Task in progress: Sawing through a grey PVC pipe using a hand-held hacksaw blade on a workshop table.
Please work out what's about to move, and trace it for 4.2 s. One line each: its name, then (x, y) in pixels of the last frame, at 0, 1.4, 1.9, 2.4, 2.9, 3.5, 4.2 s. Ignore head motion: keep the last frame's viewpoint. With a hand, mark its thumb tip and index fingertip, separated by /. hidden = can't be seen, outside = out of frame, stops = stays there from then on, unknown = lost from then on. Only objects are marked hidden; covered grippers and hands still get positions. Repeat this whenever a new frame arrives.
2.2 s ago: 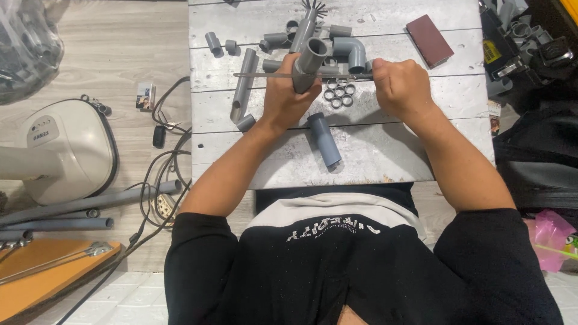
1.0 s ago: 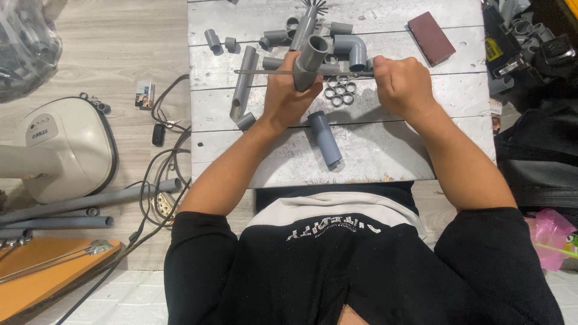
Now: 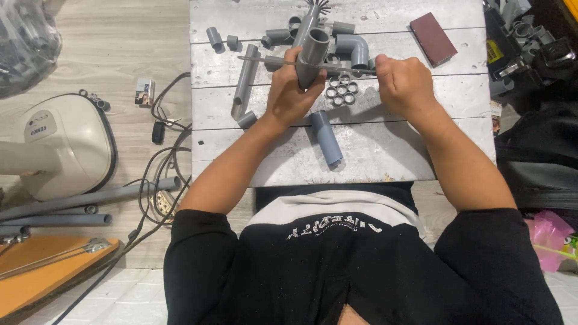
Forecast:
grey PVC pipe with coupling: (311, 60) (314, 57) (322, 67) (323, 67) (323, 66) (322, 66) (287, 41)
hacksaw blade with black handle: (309, 65) (300, 59) (293, 74) (296, 74) (296, 73) (296, 72) (301, 61)
left hand: (327, 76)/(312, 54) (326, 75)/(309, 51) (330, 88)/(322, 62) (328, 85)/(322, 62) (328, 85)/(322, 63) (328, 86)/(321, 63) (306, 58)/(293, 46)
right hand: (381, 58)/(391, 90) (362, 76)/(366, 80) (357, 84)/(362, 83) (361, 80)/(365, 81) (361, 79)/(366, 83) (361, 79)/(366, 83) (364, 71)/(375, 80)

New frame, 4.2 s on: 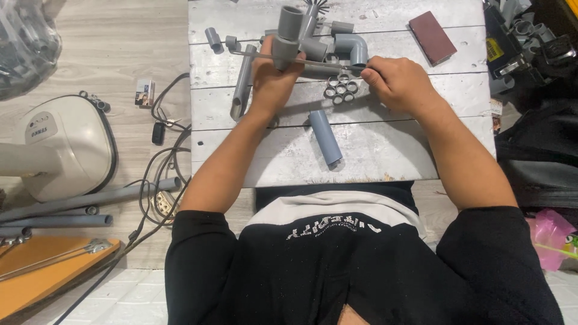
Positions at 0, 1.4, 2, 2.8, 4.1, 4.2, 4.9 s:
grey PVC pipe with coupling: (286, 41) (301, 51) (300, 50) (296, 48) (319, 59) (302, 52) (300, 51)
hacksaw blade with black handle: (301, 61) (300, 51) (302, 49) (302, 50) (297, 66) (294, 56) (296, 60)
left hand: (306, 58)/(293, 46) (320, 66)/(310, 54) (317, 71)/(306, 62) (316, 65)/(302, 58) (327, 77)/(314, 52) (318, 67)/(308, 49) (314, 68)/(301, 43)
right hand: (364, 71)/(375, 79) (365, 71)/(372, 83) (366, 64)/(373, 79) (367, 65)/(380, 81) (351, 78)/(359, 83) (356, 70)/(369, 75) (354, 69)/(373, 73)

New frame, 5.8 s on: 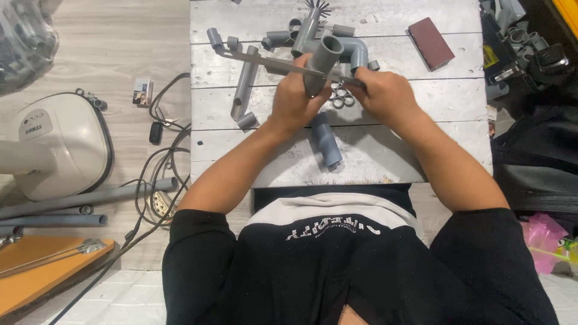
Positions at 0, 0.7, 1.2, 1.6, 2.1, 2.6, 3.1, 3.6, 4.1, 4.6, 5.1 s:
grey PVC pipe with coupling: (321, 66) (332, 76) (329, 74) (325, 73) (298, 50) (312, 60) (315, 62) (315, 62) (320, 69) (294, 53) (305, 55)
hacksaw blade with black handle: (294, 69) (293, 83) (298, 86) (305, 87) (308, 85) (303, 65) (305, 69) (305, 69) (307, 79) (311, 63) (308, 65)
left hand: (328, 86)/(317, 60) (336, 96)/(326, 69) (328, 90)/(322, 70) (327, 92)/(322, 68) (319, 67)/(304, 49) (326, 77)/(318, 62) (328, 81)/(318, 59) (329, 81)/(317, 60) (331, 87)/(322, 63) (314, 68)/(301, 45) (320, 74)/(311, 49)
right hand: (346, 86)/(364, 85) (349, 94)/(364, 92) (354, 88)/(368, 83) (357, 89)/(370, 83) (373, 90)/(372, 81) (370, 77)/(379, 78) (368, 76)/(372, 80) (367, 77)/(370, 79) (366, 82)/(368, 82) (372, 74)/(378, 77) (366, 78)/(376, 78)

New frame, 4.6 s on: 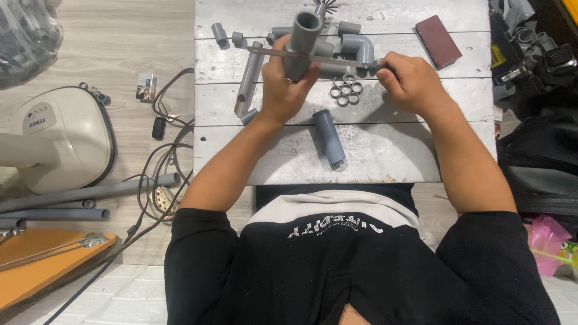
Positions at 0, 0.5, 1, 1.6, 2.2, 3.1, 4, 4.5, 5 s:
grey PVC pipe with coupling: (300, 48) (310, 50) (334, 66) (325, 52) (333, 71) (329, 76) (306, 48) (297, 41) (317, 53)
hacksaw blade with black handle: (316, 59) (314, 61) (305, 75) (309, 55) (303, 89) (302, 104) (334, 53) (332, 48) (300, 67)
left hand: (320, 64)/(308, 41) (325, 70)/(317, 45) (338, 89)/(335, 63) (339, 72)/(329, 59) (343, 91)/(338, 78) (341, 96)/(336, 75) (324, 68)/(317, 68) (318, 59)/(308, 58) (328, 76)/(325, 57)
right hand: (378, 71)/(385, 74) (372, 75)/(382, 76) (370, 84)/(375, 88) (373, 74)/(382, 72) (369, 83)/(378, 84) (363, 94)/(374, 83) (395, 50)/(412, 66) (396, 60)/(409, 80) (366, 81)/(377, 81)

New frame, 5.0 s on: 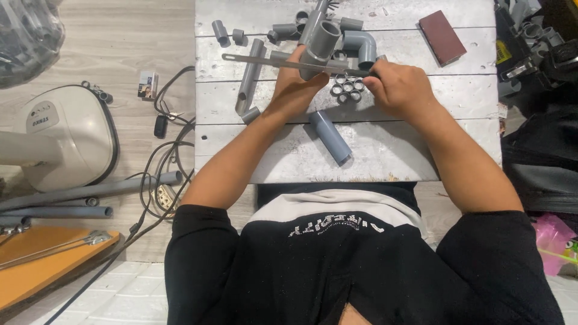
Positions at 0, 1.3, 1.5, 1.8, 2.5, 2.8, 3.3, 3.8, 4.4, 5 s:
grey PVC pipe with coupling: (318, 51) (323, 50) (305, 39) (306, 39) (315, 43) (313, 43) (314, 46) (308, 49) (302, 44) (303, 45)
hacksaw blade with black handle: (301, 66) (296, 41) (302, 41) (304, 40) (301, 38) (333, 16) (308, 39) (301, 55) (312, 54) (304, 52)
left hand: (329, 75)/(326, 56) (336, 68)/(324, 57) (319, 59)/(305, 46) (316, 56)/(296, 38) (322, 62)/(305, 44) (324, 63)/(307, 46) (327, 65)/(309, 47) (320, 70)/(312, 50) (320, 64)/(301, 36) (313, 66)/(303, 42)
right hand: (367, 80)/(379, 80) (358, 77)/(373, 80) (370, 69)/(383, 75) (372, 71)/(388, 72) (366, 73)/(381, 77) (378, 61)/(383, 56) (365, 75)/(372, 68) (364, 78)/(378, 84) (377, 71)/(389, 80) (369, 76)/(387, 79)

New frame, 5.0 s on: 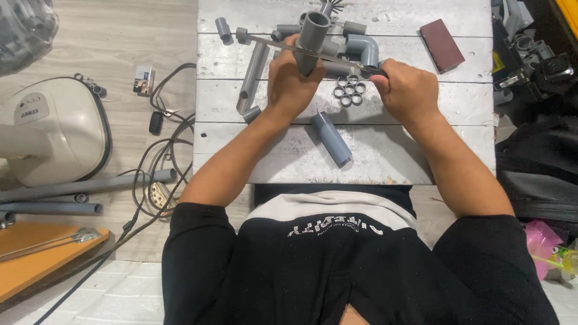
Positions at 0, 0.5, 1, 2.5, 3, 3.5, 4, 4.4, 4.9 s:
grey PVC pipe with coupling: (311, 45) (315, 48) (311, 46) (314, 46) (315, 46) (315, 46) (311, 44) (316, 49) (338, 64)
hacksaw blade with black handle: (310, 52) (313, 55) (309, 53) (307, 47) (307, 45) (309, 48) (310, 48) (318, 56) (304, 63)
left hand: (320, 66)/(311, 42) (325, 71)/(314, 44) (324, 67)/(313, 44) (323, 66)/(313, 50) (330, 68)/(320, 62) (329, 64)/(318, 63) (327, 65)/(317, 51) (332, 67)/(319, 48) (342, 84)/(339, 67)
right hand: (375, 79)/(391, 82) (377, 77)/(394, 83) (371, 78)/(384, 81) (369, 75)/(382, 84) (368, 74)/(382, 84) (373, 73)/(389, 82) (374, 75)/(388, 84) (380, 75)/(395, 82) (364, 87)/(374, 90)

